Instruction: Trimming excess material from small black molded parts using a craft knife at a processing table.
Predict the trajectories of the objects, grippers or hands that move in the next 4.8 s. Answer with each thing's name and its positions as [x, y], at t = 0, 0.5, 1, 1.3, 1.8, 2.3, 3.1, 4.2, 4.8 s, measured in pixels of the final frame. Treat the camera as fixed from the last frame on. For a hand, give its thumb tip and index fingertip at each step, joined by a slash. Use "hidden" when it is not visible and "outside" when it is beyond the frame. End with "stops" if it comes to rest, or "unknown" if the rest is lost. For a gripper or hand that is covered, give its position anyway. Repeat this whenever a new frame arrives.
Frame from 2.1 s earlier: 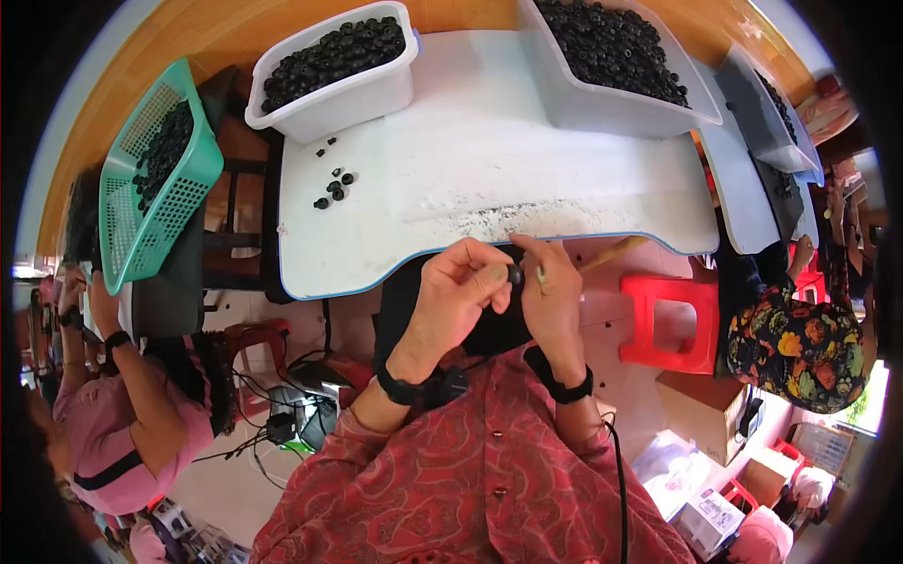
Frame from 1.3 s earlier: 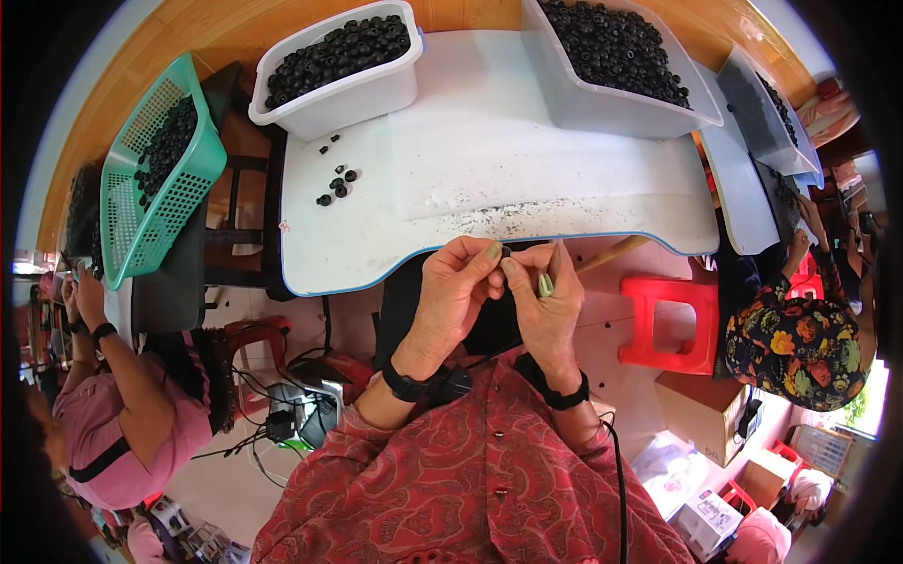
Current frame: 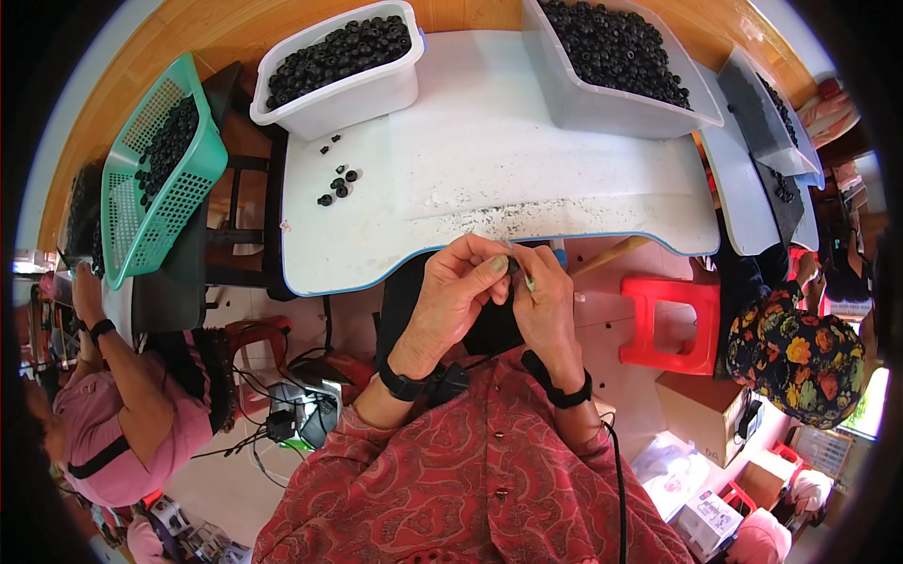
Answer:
knife with pale green handle: [525, 275] [548, 268] [542, 272] [540, 269] [555, 264] stops
small black molded part: [511, 264] [508, 252] [499, 251] [455, 202] hidden hidden hidden hidden hidden
left hand: [496, 258]/[500, 255] [497, 251]/[504, 244] [490, 247]/[495, 245] [446, 194]/[449, 200] [323, 51]/[332, 56] [451, 204]/[455, 204] [395, 129]/[391, 123] [325, 42]/[323, 36] [325, 71]/[323, 66]
right hand: [521, 271]/[509, 243] [513, 262]/[514, 248] [506, 260]/[511, 262] [502, 264]/[506, 262] [514, 261]/[516, 260] [516, 256]/[515, 253] [523, 257]/[516, 255] stops

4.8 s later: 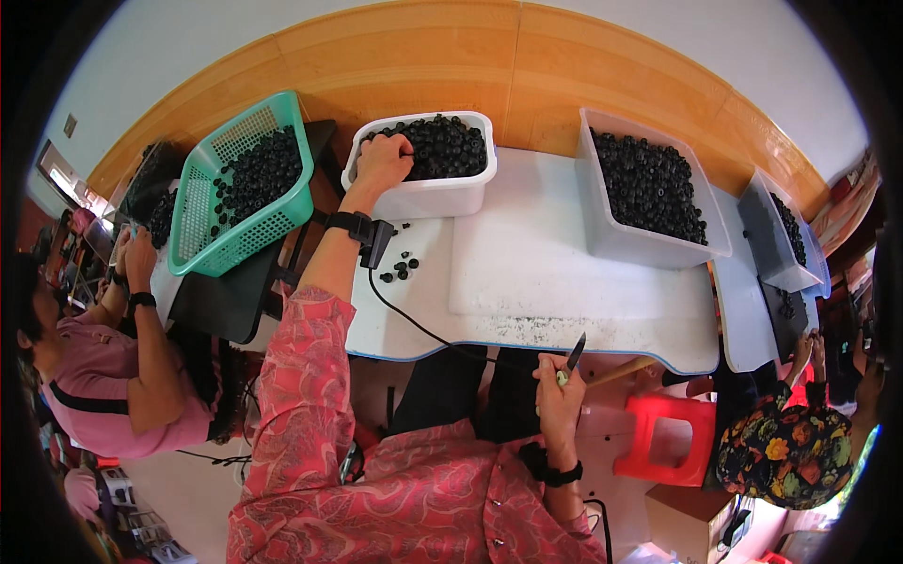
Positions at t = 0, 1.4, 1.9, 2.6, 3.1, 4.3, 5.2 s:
knife with pale green handle: [569, 368] [572, 371] [563, 371] [565, 369] [563, 367] [573, 358] [652, 299]
left hand: [411, 158]/[410, 153] [473, 148]/[471, 137] [476, 145]/[475, 144] [393, 162]/[400, 158] [419, 188]/[419, 201] [428, 186]/[426, 176] [623, 187]/[623, 190]
right hand: [547, 359]/[541, 360] [551, 362]/[545, 365] [542, 363]/[538, 363] [542, 361]/[538, 360] [542, 359]/[538, 357] [555, 350]/[551, 350] [632, 312]/[651, 302]

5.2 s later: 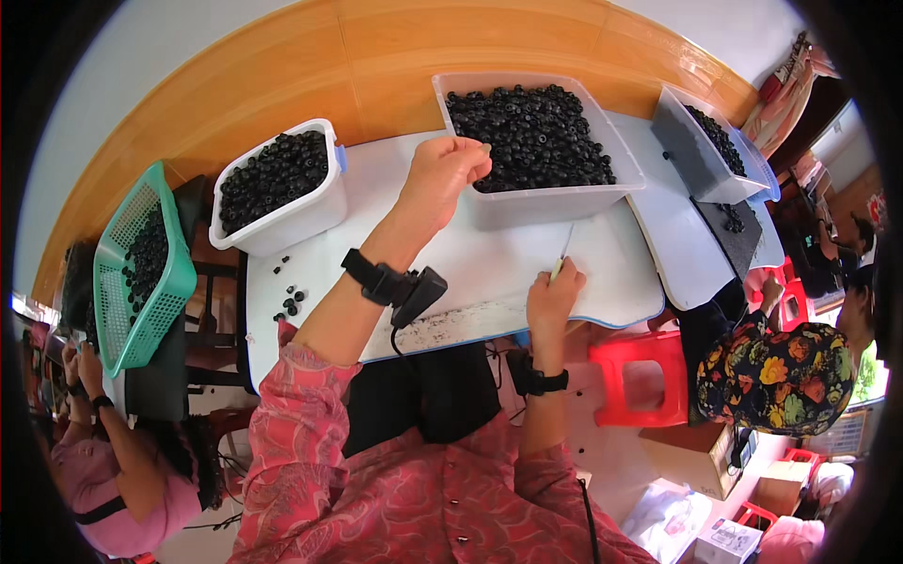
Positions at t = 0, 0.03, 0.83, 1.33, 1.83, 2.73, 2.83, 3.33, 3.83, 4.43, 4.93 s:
knife with pale green handle: [562, 258] [564, 258] [517, 272] stops
handful of black molded parts: hidden hidden hidden hidden hidden [510, 106] [505, 98] [391, 170] [411, 203] [416, 233] [423, 233]
left hand: [481, 149]/[484, 152] [485, 144]/[487, 147] [523, 150]/[507, 148] [520, 129]/[491, 128] [528, 126]/[496, 132] [499, 93]/[516, 98] [498, 87]/[514, 89] [372, 160]/[399, 166] [401, 195]/[413, 198] [410, 206]/[416, 200] [389, 212]/[394, 202]
right hand: [545, 276]/[566, 259] [547, 277]/[568, 259] [536, 274]/[534, 252] [578, 167]/[578, 155] [552, 123]/[571, 129] [518, 93]/[526, 100] [514, 86]/[525, 88] [393, 159]/[403, 154] [421, 193]/[423, 191] [427, 196]/[425, 187] [439, 212]/[425, 180]

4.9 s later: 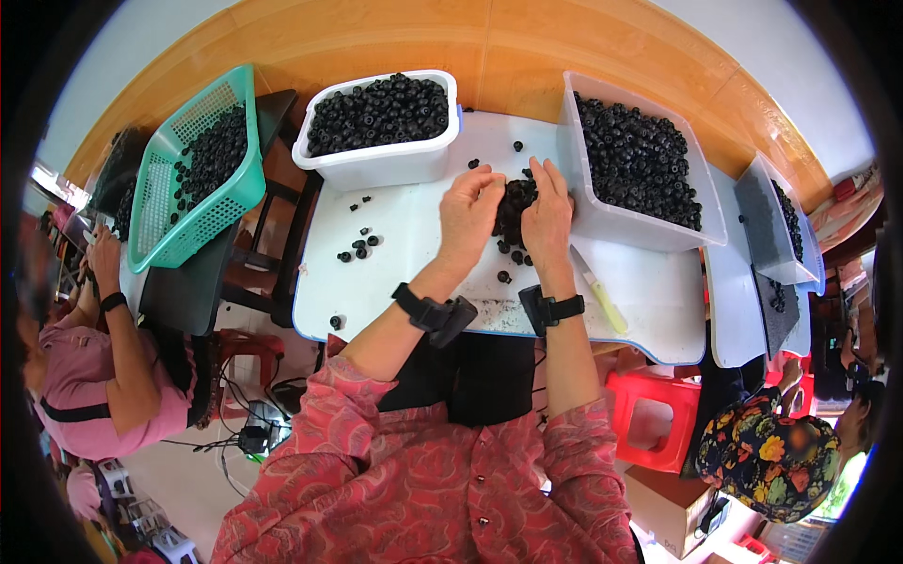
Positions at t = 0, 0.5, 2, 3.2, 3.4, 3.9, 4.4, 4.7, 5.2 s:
handful of black molded parts: hidden hidden hidden [629, 170] [628, 164] [628, 123] [512, 153] [496, 182] [506, 192]
left hand: [498, 185]/[503, 177] [331, 256]/[333, 254] [563, 174]/[554, 170] [650, 144]/[626, 144] [649, 138]/[625, 141] [635, 100]/[637, 110] [515, 127]/[523, 140] [492, 164]/[491, 174] [505, 168]/[498, 173]
right hand: [539, 201]/[535, 165] [532, 200]/[531, 184] [607, 189]/[607, 186] [624, 197]/[644, 151] [618, 188]/[632, 151] [617, 148]/[634, 109] [507, 181]/[526, 132] [478, 207]/[502, 162] [506, 209]/[513, 168]

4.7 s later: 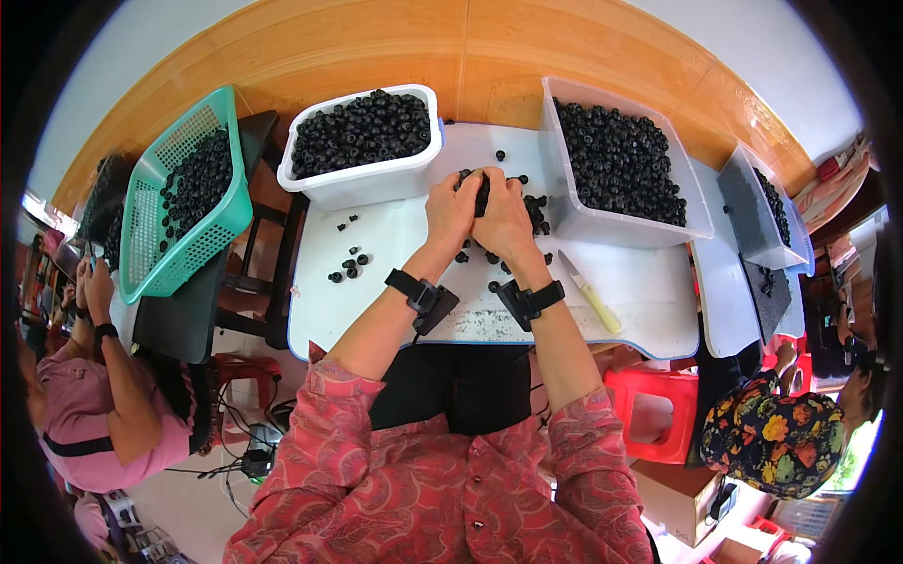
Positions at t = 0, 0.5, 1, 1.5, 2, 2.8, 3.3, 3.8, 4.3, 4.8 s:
handful of black molded parts: hidden hidden hidden hidden hidden [613, 159] [537, 137] [497, 189] [502, 201] [492, 210]
left hand: [474, 177]/[474, 186] [487, 180]/[480, 185] [477, 160]/[490, 179] [533, 169]/[510, 159] [602, 214]/[600, 170] [626, 192]/[621, 165] [555, 177]/[559, 131] [511, 225]/[514, 189] [516, 227]/[512, 206] [509, 283]/[496, 262]
right hand: [462, 220]/[484, 174] [490, 220]/[495, 179] [509, 213]/[509, 192] [585, 166]/[595, 151] [630, 150]/[658, 146] [615, 132]/[611, 145] [548, 105]/[551, 111] [500, 171]/[509, 174] [512, 179]/[514, 176] [576, 249]/[575, 238]

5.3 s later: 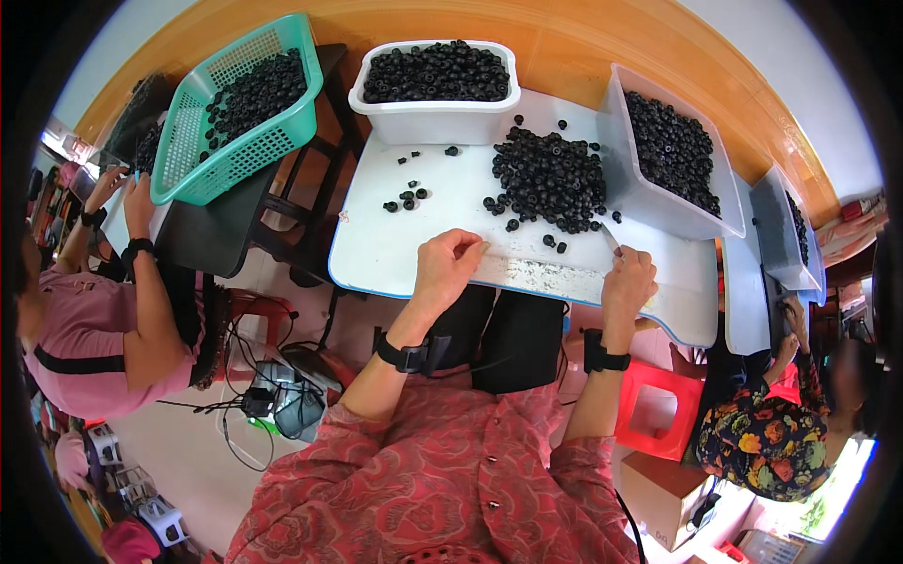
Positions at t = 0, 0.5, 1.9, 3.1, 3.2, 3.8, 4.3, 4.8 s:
knife with pale green handle: [619, 251] [622, 256] [583, 303] [591, 311] [591, 312] [567, 317] [556, 320] [556, 320]
small black molded part: [562, 247] [565, 273] [541, 298] [542, 309] [542, 310] [536, 301] stops
left hand: [483, 246]/[481, 244] [565, 279]/[564, 262] [539, 296]/[546, 280] [546, 310]/[556, 294] [545, 308]/[555, 293] [538, 299]/[548, 288] [534, 300]/[541, 288] [534, 302]/[540, 293]
right hand: [616, 263]/[623, 251] [617, 261]/[629, 260] [563, 300]/[559, 296] [567, 307]/[560, 306] [568, 307]/[559, 308] [552, 319]/[559, 307] [548, 324]/[558, 298] [548, 325]/[559, 296]

